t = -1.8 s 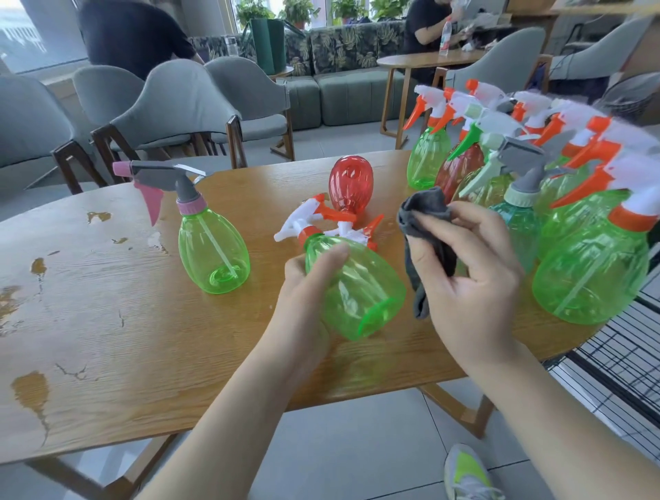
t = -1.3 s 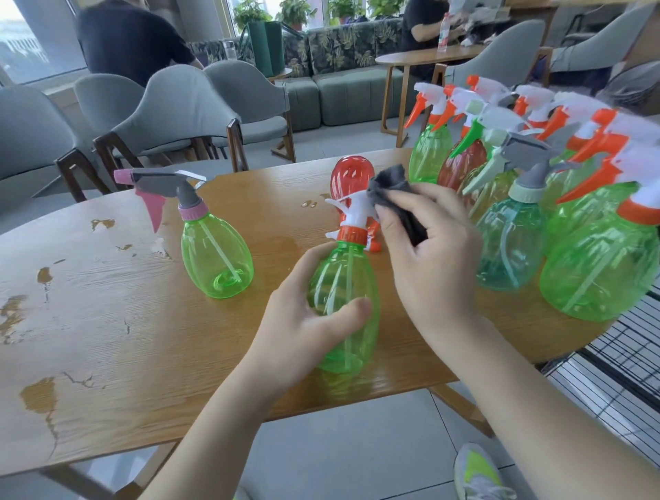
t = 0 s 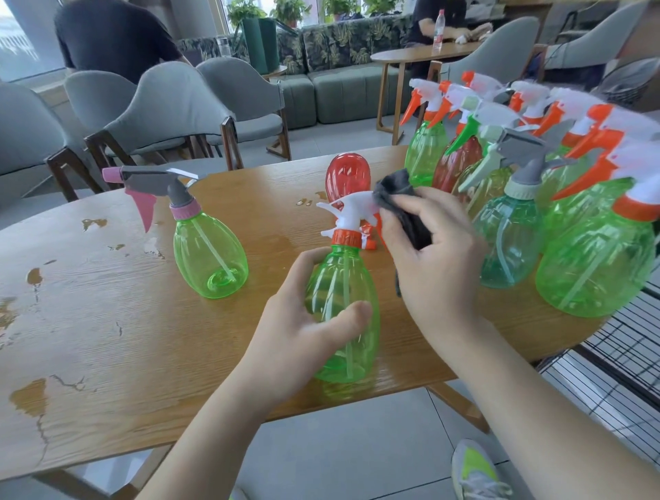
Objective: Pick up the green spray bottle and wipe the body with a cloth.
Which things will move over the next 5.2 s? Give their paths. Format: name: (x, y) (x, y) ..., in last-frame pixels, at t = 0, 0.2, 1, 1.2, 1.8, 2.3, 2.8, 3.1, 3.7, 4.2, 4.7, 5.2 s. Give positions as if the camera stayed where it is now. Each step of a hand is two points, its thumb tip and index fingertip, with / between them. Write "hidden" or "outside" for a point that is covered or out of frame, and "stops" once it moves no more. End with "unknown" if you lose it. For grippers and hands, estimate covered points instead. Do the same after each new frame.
green spray bottle with white and orange trigger: (343, 294) (335, 293) (320, 291) (322, 291) (311, 287) (331, 291) (323, 279) (330, 281) (354, 291) (340, 274) (343, 285) (344, 277)
dark grey cloth: (403, 209) (378, 227) (390, 250) (379, 258) (394, 275) (393, 222) (400, 267) (364, 283) (393, 278) (373, 236) (357, 235) (410, 242)
left hand: (366, 309)/(348, 259) (361, 302)/(341, 258) (342, 306)/(326, 259) (345, 302)/(328, 255) (334, 299)/(316, 251) (358, 331)/(339, 247) (351, 309)/(324, 235) (340, 325)/(315, 238) (402, 334)/(344, 235) (378, 304)/(335, 239) (374, 306)/(344, 250) (376, 304)/(336, 242)
right hand: (394, 209)/(396, 196) (378, 234)/(378, 221) (389, 205)/(384, 200) (378, 215)/(365, 234) (383, 236)/(371, 239) (393, 200)/(380, 193) (395, 226)/(381, 239) (353, 235)/(356, 241) (359, 236)/(348, 246) (359, 230)/(356, 211) (346, 239)/(342, 244) (394, 237)/(389, 218)

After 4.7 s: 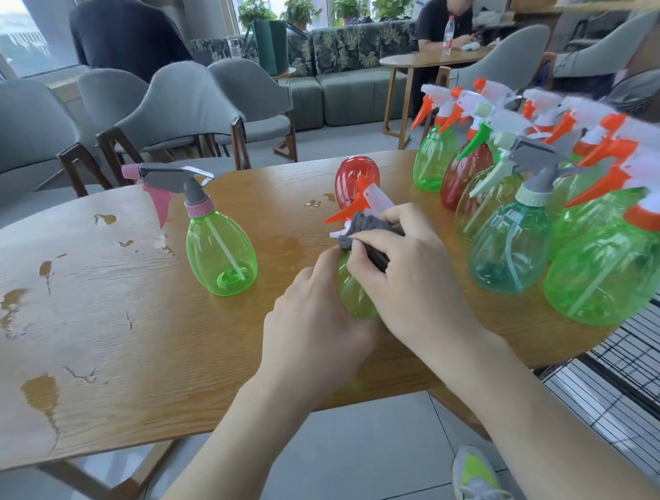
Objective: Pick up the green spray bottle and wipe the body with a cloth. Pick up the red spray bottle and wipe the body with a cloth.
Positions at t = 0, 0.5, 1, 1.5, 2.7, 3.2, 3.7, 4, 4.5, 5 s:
green spray bottle with white and orange trigger: (354, 287) (354, 278) (365, 282) (362, 284) (340, 281) (253, 283) (212, 262) (216, 270) stops
red spray bottle: (356, 180) (356, 180) (356, 180) (356, 180) (356, 180) (356, 180) (356, 180) (356, 180) (364, 192) (367, 195)
dark grey cloth: (369, 237) (421, 245) (401, 204) (384, 208) (414, 245) (359, 312) (338, 316) (356, 308) (420, 306) (432, 293)
left hand: (384, 308)/(356, 251) (386, 306)/(347, 243) (387, 311)/(359, 242) (385, 313)/(357, 243) (374, 311)/(332, 245) (289, 320)/(219, 275) (259, 288)/(185, 255) (257, 295)/(127, 260) (401, 246)/(371, 219) (372, 244)/(352, 226)
right hand: (359, 241)/(353, 246) (406, 240)/(400, 221) (393, 206)/(394, 189) (381, 213)/(378, 198) (403, 234)/(406, 231) (342, 271)/(339, 272) (323, 266)/(320, 266) (346, 262)/(339, 262) (414, 247)/(414, 253) (424, 242)/(422, 245)

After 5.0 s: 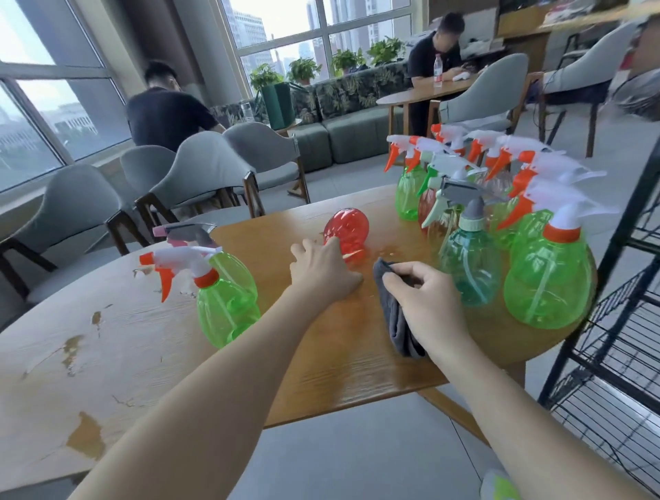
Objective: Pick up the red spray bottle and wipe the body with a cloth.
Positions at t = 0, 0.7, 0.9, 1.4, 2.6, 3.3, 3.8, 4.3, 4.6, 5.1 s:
red spray bottle: (345, 233) (329, 281) (330, 281) (324, 274) (299, 288) (311, 297) (317, 300) (309, 296) (313, 301) (315, 303)
dark grey cloth: (396, 312) (400, 340) (402, 338) (384, 281) (315, 320) (327, 303) (349, 290) (302, 341) (341, 287) (347, 285)
left hand: (353, 275)/(336, 261) (304, 247)/(323, 178) (333, 313)/(305, 228) (341, 297)/(328, 261) (285, 290)/(300, 280) (299, 288)/(310, 278) (303, 298)/(318, 285) (283, 284)/(312, 299) (295, 288)/(318, 285) (304, 297)/(326, 289)
right hand: (385, 270)/(384, 272) (386, 295)/(384, 299) (385, 288)/(386, 293) (372, 260)/(367, 255) (308, 319)/(302, 310) (323, 299)/(315, 292) (337, 283)/(332, 270) (301, 337)/(294, 334) (331, 280)/(326, 267) (339, 284)/(333, 267)

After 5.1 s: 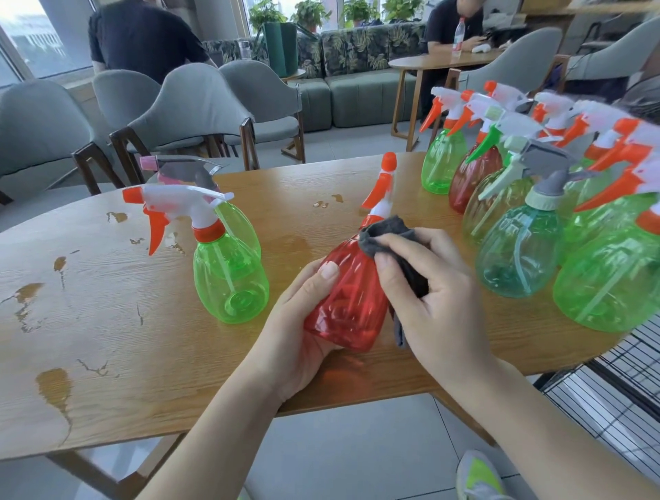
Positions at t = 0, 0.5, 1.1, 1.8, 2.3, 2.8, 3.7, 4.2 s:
red spray bottle: (354, 276) (345, 263) (350, 293) (345, 292) (339, 286) (347, 293) (342, 287) (348, 295)
dark grey cloth: (395, 258) (361, 289) (395, 264) (378, 283) (358, 305) (391, 263) (365, 303) (388, 268)
left hand: (345, 267)/(357, 259) (322, 255)/(335, 264) (333, 284)/(353, 278) (329, 281)/(340, 271) (327, 280)/(337, 277) (322, 289)/(344, 270) (319, 280)/(354, 284) (326, 282)/(363, 281)
right hand: (385, 255)/(378, 233) (357, 291)/(346, 278) (382, 266)/(374, 247) (371, 280)/(360, 261) (359, 303)/(346, 291) (395, 256)/(385, 238) (362, 300)/(351, 288) (379, 273)/(368, 259)

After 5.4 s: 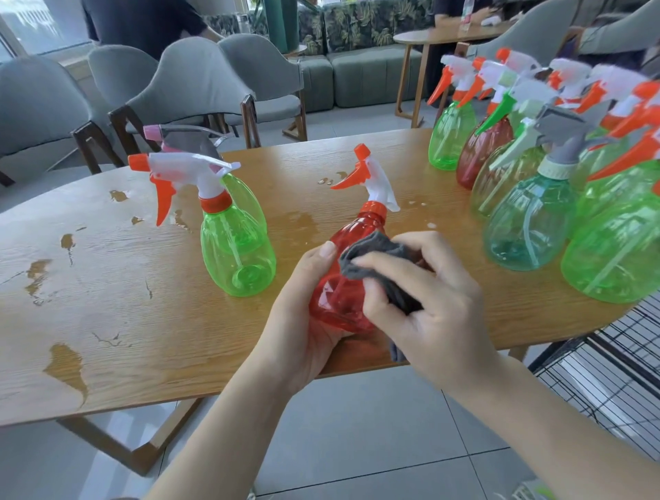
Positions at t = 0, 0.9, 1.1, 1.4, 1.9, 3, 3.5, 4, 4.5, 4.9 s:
red spray bottle: (349, 258) (351, 268) (360, 269) (346, 258) (355, 268) (359, 266) (352, 263) (351, 259) (357, 270) (349, 262)
dark grey cloth: (377, 266) (395, 258) (407, 243) (343, 321) (407, 234) (409, 231) (388, 259) (348, 323) (408, 242) (384, 270)
left hand: (337, 246)/(364, 252) (332, 247)/(363, 250) (355, 262)/(363, 249) (323, 250)/(370, 273) (342, 255)/(362, 243) (339, 259)/(364, 245) (340, 247)/(355, 247) (329, 244)/(352, 256) (339, 250)/(357, 243) (339, 248)/(354, 249)
right hand: (375, 266)/(363, 253) (388, 253)/(378, 234) (397, 241)/(389, 222) (343, 314)/(328, 303) (402, 236)/(392, 211) (402, 231)/(392, 209) (386, 257)/(373, 241) (347, 313)/(330, 303) (401, 243)/(390, 222) (377, 274)/(362, 258)

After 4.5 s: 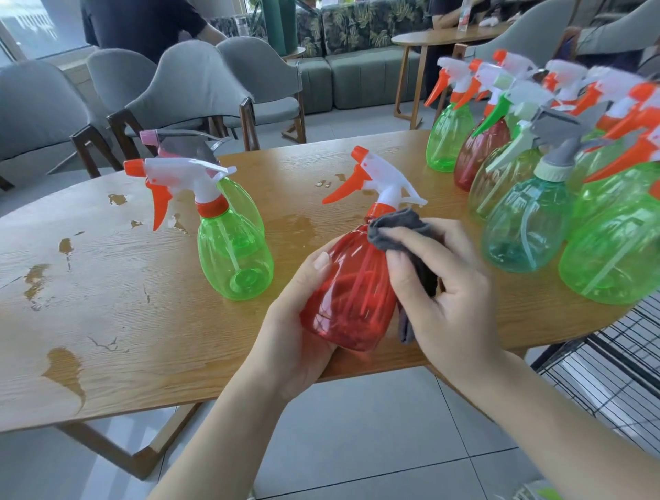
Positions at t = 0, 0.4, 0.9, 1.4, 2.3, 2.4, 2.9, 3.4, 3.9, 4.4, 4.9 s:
red spray bottle: (354, 273) (346, 266) (343, 267) (357, 272) (347, 271) (345, 269) (341, 263) (347, 272) (342, 265) (351, 277) (346, 264)
dark grey cloth: (404, 245) (380, 274) (378, 267) (401, 244) (395, 247) (390, 259) (347, 317) (394, 249) (347, 321) (403, 240) (367, 289)
left hand: (335, 254)/(355, 246) (335, 253)/(351, 252) (331, 248)/(360, 252) (350, 271)/(358, 250) (336, 261)/(356, 248) (341, 261)/(353, 248) (324, 246)/(364, 261) (337, 261)/(355, 252) (323, 251)/(371, 267) (335, 256)/(363, 254) (332, 251)/(362, 264)
right hand: (398, 247)/(387, 225) (374, 278)/(359, 262) (375, 263)/(360, 249) (392, 245)/(381, 226) (389, 250)/(378, 227) (385, 258)/(373, 235) (345, 310)/(327, 299) (387, 254)/(376, 232) (341, 317)/(325, 306) (394, 243)/(382, 222) (361, 291)/(347, 275)

